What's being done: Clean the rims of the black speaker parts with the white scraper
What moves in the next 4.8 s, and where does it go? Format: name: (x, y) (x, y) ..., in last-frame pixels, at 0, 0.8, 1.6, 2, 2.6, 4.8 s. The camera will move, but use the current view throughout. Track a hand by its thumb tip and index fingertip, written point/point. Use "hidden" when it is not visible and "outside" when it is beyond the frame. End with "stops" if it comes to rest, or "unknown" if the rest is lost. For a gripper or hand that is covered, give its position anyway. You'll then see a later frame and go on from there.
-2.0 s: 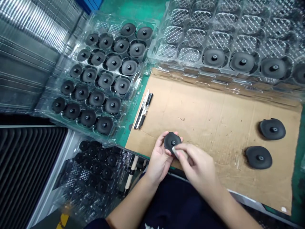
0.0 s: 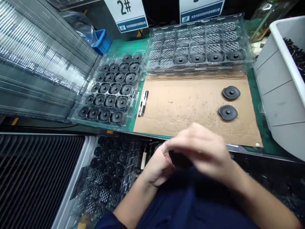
white wedge-shaped scraper: hidden (193, 136) (194, 128) (196, 131) (195, 120) (154, 136)
black oval speaker part: (180, 158) (173, 137) (168, 135) (167, 134) (169, 139) hidden
left hand: (182, 155)/(184, 142) (164, 135)/(169, 124) (159, 132)/(164, 125) (157, 133)/(163, 124) (163, 145)/(165, 126) unknown
right hand: (184, 146)/(170, 145) (195, 133)/(193, 131) (195, 131)/(194, 122) (194, 134)/(193, 126) (193, 123)/(190, 115) (178, 134)/(166, 129)

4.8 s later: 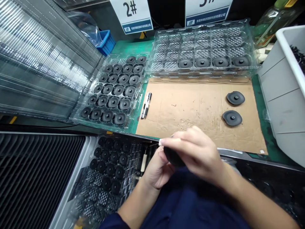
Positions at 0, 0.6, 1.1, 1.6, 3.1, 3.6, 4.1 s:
white wedge-shaped scraper: (161, 142) (175, 131) stops
black oval speaker part: hidden (159, 151) (169, 153) (177, 150) (169, 64) stops
right hand: (185, 141)/(174, 136) (179, 128)/(175, 125) (187, 145)/(182, 138) (184, 154)/(182, 153) (234, 107)/(228, 103) unknown

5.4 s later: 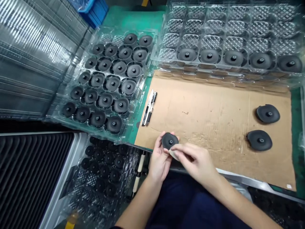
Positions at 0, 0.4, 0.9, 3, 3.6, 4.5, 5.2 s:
white wedge-shaped scraper: (173, 154) (178, 138) (183, 140) outside (204, 166) (204, 218) outside
black oval speaker part: (170, 142) (169, 141) (172, 143) (195, 186) (186, 178) (198, 201) (197, 196)
left hand: (168, 147)/(164, 133) (168, 147)/(164, 134) (170, 149)/(165, 133) (204, 205)/(200, 177) (174, 177)/(181, 154) outside/(190, 171) (204, 226)/(203, 179)
right hand: (178, 144)/(173, 142) (179, 144)/(174, 142) (184, 142)/(179, 139) outside/(191, 223) (207, 166)/(201, 158) outside/(208, 228) outside

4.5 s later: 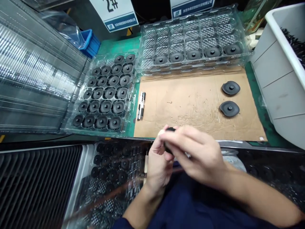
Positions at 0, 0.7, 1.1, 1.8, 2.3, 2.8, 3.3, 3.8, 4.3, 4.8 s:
white wedge-shaped scraper: (162, 133) (168, 148) (193, 134) (157, 145) (186, 130) (161, 151) (181, 135) (192, 126) stops
black oval speaker part: (169, 140) (171, 141) (171, 150) (167, 146) (165, 144) (166, 140) (172, 144) (173, 150) (178, 150) (180, 152)
left hand: (172, 152)/(166, 129) (171, 148)/(180, 136) (157, 153)/(172, 134) unknown
right hand: (177, 147)/(165, 138) (181, 152)/(167, 151) (197, 131)/(192, 129) (178, 146)/(166, 142) (188, 129)/(182, 127) (170, 154)/(158, 149) (189, 143)/(176, 138) (196, 130)/(192, 121) (196, 144)/(189, 141) (198, 156)/(192, 148)

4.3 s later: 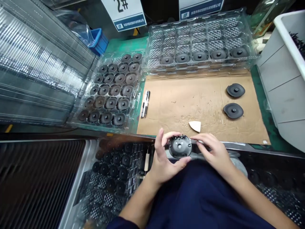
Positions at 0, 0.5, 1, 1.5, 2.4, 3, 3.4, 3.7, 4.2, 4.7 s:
black oval speaker part: (180, 147) (183, 149) (190, 162) (200, 160) (277, 194) (271, 194) hidden hidden hidden hidden
left hand: (186, 158)/(163, 127) (190, 163)/(169, 128) (201, 179)/(179, 125) (207, 181)/(190, 129) (237, 184)/(246, 166) (239, 186)/(248, 173) (218, 183)/(225, 171) (211, 177)/(219, 165) unknown
right hand: (198, 142)/(191, 139) (200, 154)/(195, 146) (199, 166)/(204, 160) (214, 167)/(213, 165) (281, 182)/(278, 180) (271, 182)/(267, 179) outside unknown

